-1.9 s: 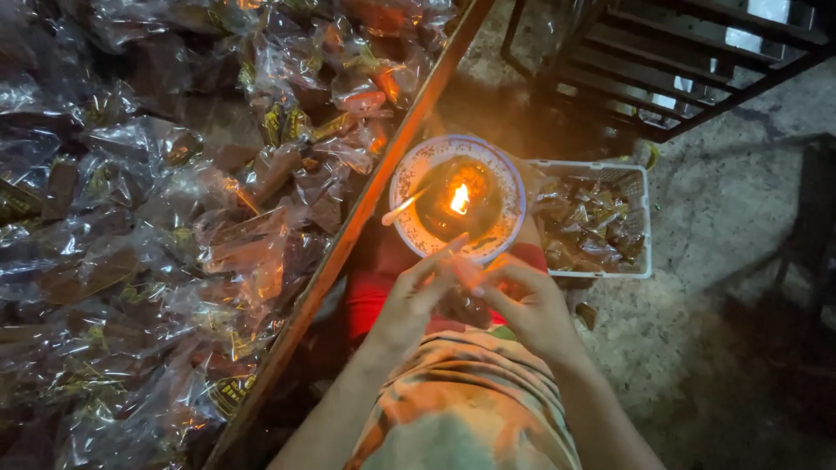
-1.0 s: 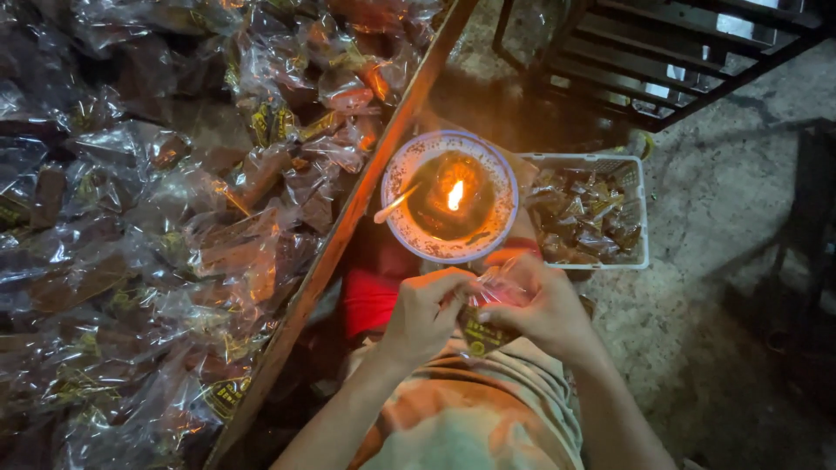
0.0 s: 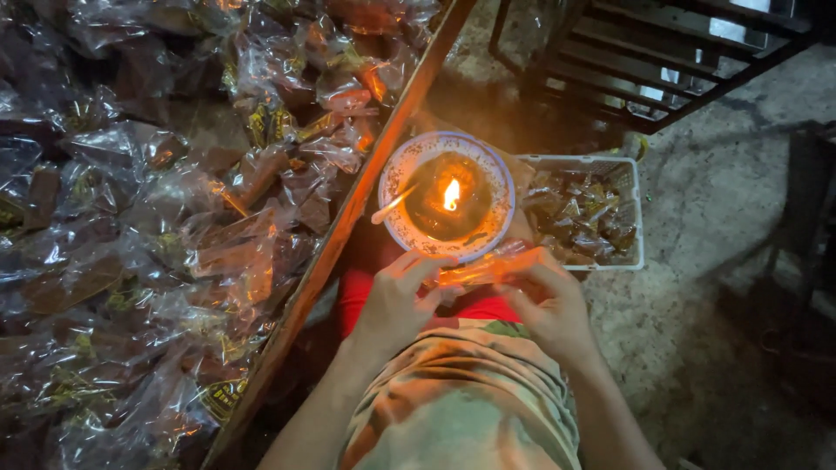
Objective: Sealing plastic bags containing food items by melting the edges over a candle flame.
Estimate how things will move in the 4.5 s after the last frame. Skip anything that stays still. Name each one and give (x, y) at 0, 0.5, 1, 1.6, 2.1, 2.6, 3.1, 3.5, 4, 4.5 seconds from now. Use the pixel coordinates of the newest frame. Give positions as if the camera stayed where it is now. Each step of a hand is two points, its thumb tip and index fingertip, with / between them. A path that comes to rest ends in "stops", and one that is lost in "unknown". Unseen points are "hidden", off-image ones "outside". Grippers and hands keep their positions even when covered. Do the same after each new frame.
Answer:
clear bag with brown snack: (481, 274) (455, 279) (449, 255) (467, 275) (469, 271) (569, 252) hidden hidden hidden hidden
clear bag with brown snack: (308, 205) (308, 205) (308, 205) (308, 205) (308, 205) hidden hidden hidden (181, 141) (459, 301)
left hand: (459, 290)/(453, 268) (433, 257)/(427, 263) (465, 244)/(451, 280) (493, 283)/(483, 280) (451, 298)/(483, 245) (340, 191)/(333, 173) (303, 206)/(281, 187) (320, 197)/(305, 147) (220, 135)/(193, 136) (461, 307)/(467, 255)
right hand: (498, 284)/(502, 270) (490, 270)/(511, 290) (560, 244)/(580, 247) (479, 257)/(484, 259) (484, 278)/(488, 264) (560, 258)/(578, 258) (531, 267)/(540, 261) (504, 273)/(510, 268) (516, 274)/(521, 257) (510, 317)/(456, 325)

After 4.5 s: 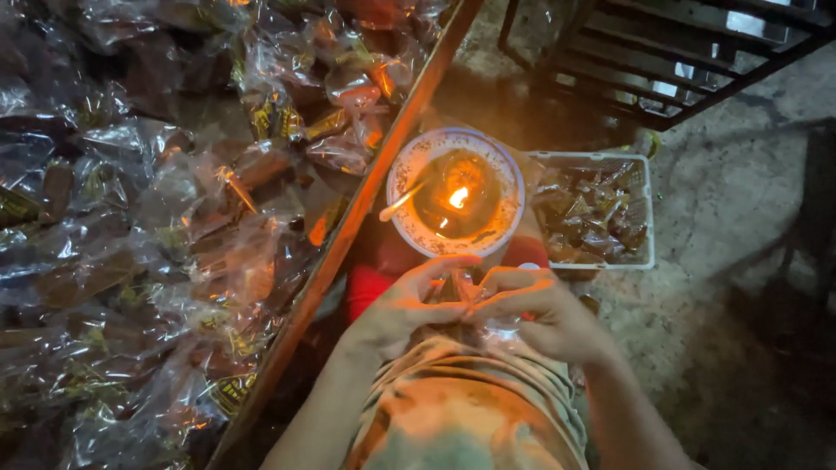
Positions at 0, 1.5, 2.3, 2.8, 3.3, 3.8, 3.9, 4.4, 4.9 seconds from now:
clear bag with brown snack: (468, 300) (481, 279) (454, 246) (477, 278) (549, 255) hidden hidden hidden hidden
clear bag with brown snack: (340, 154) (340, 154) (340, 154) (340, 154) (340, 154) (369, 188) (452, 245) (485, 296) (478, 284)
left hand: (469, 306)/(476, 254) (466, 261)/(452, 265) (463, 240)/(456, 268) (479, 300)/(480, 266) (441, 217)/(443, 164) (357, 207)/(368, 201) (436, 239)/(440, 228) (452, 286)/(457, 291) (445, 272)/(458, 269)
right hand: (518, 317)/(464, 324) (517, 277)/(528, 286) (547, 261)/(561, 284) (499, 256)/(501, 274) (534, 266)/(544, 255) (503, 280)/(541, 234) (455, 311)/(497, 213) (483, 323)/(493, 306) (493, 278)/(496, 256)

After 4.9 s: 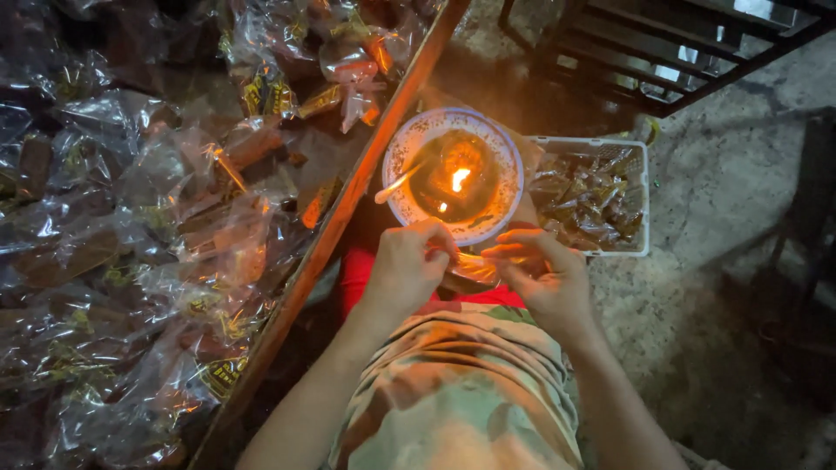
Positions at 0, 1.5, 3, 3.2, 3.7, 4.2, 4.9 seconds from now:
clear bag with brown snack: (475, 269) (485, 293) (481, 276) (500, 281) (496, 269) (493, 267) (477, 268)
left hand: (442, 256)/(456, 253) (482, 310)/(500, 244) (459, 257)/(456, 275) (476, 260)/(458, 287) (474, 270)/(476, 266) (467, 269)/(470, 274) (455, 243)/(443, 253)
right hand: (491, 263)/(495, 241) (483, 260)/(478, 282) (510, 260)/(535, 266) (493, 260)/(500, 255) (534, 262)/(546, 259) (502, 276)/(512, 256) (516, 261)/(518, 271)

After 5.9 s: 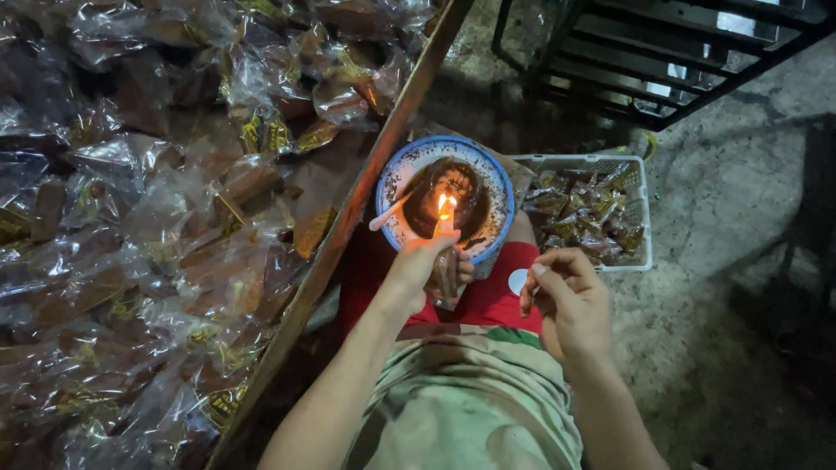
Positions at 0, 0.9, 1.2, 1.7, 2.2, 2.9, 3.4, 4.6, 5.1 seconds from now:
clear bag with brown snack: (447, 258) (527, 297) hidden hidden hidden hidden hidden hidden hidden
clear bag with brown snack: (316, 136) (316, 136) (316, 133) (417, 231) (474, 315) (489, 343) (470, 310) (460, 277) (445, 251)
left hand: (467, 233)/(467, 253) (429, 268)/(454, 217) (329, 143)/(318, 124) (441, 279)/(418, 241) (481, 301)/(476, 304) (459, 340)/(457, 285) (462, 300)/(460, 295) (454, 292)/(452, 267) (469, 238)/(466, 266)
right hand: (537, 266)/(541, 261) (529, 283)/(522, 296) (567, 280)/(532, 281) (489, 290)/(501, 238) (522, 260)/(499, 267) (511, 376)/(501, 385) (494, 313)/(513, 308) (493, 278)/(502, 292) (556, 255)/(568, 274)

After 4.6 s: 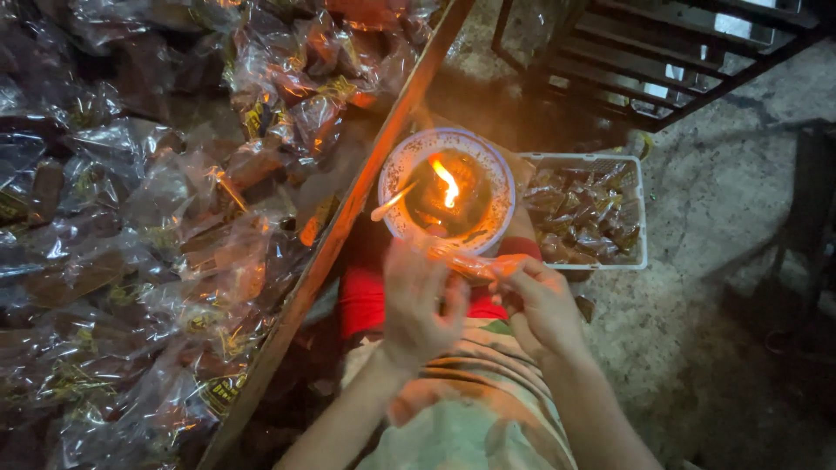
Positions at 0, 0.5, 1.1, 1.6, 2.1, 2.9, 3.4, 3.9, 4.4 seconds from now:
clear bag with brown snack: (464, 265) (450, 238) (473, 271) (464, 275) (475, 271) (461, 287) (451, 275) (458, 283) (567, 244)
left hand: (457, 280)/(456, 255) (472, 227)/(468, 255) (491, 272)/(481, 270) (481, 295)/(471, 257) (474, 290)/(468, 243) (471, 260)/(472, 252) (458, 266)/(454, 245) (460, 266)/(457, 251) (353, 158)/(353, 147)
right hand: (495, 269)/(504, 283) (558, 245)/(570, 264) (479, 253)/(485, 252) (482, 273)/(491, 288) (507, 292)/(508, 270) (452, 314)/(474, 285) (463, 300)/(475, 267) (462, 303)/(467, 276) (571, 264)/(610, 254)

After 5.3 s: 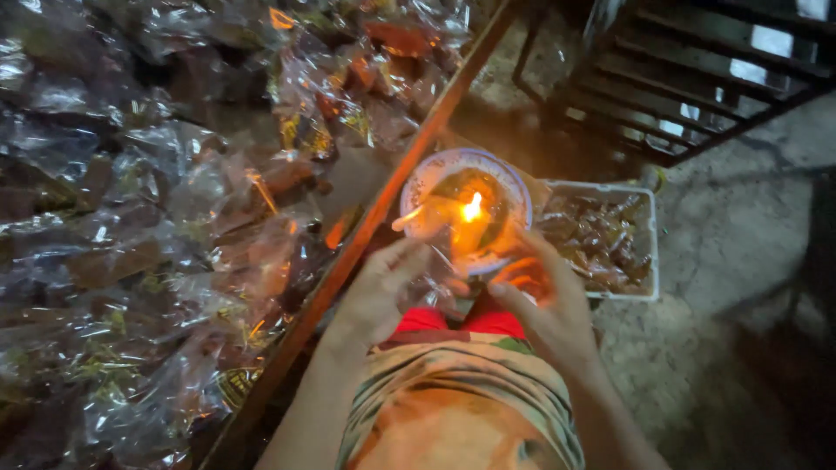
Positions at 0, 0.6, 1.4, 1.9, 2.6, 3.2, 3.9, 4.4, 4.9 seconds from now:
clear bag with brown snack: (441, 255) (472, 298) (459, 338) (480, 335) (485, 355) (501, 290) (484, 293) (461, 254) (465, 255)
left hand: (428, 250)/(448, 227) (463, 289)/(477, 287) (438, 274)/(491, 316) (493, 306)/(485, 300) (485, 347)/(505, 338) (471, 303)/(470, 295) (496, 302)/(493, 274) (466, 247)/(475, 271) (475, 251)/(480, 263)
right hand: (493, 287)/(515, 233) (471, 328)/(486, 287) (531, 339)/(514, 346) (493, 321)/(489, 337) (518, 319)/(526, 334) (542, 279)/(553, 265) (497, 286)/(517, 312) unknown

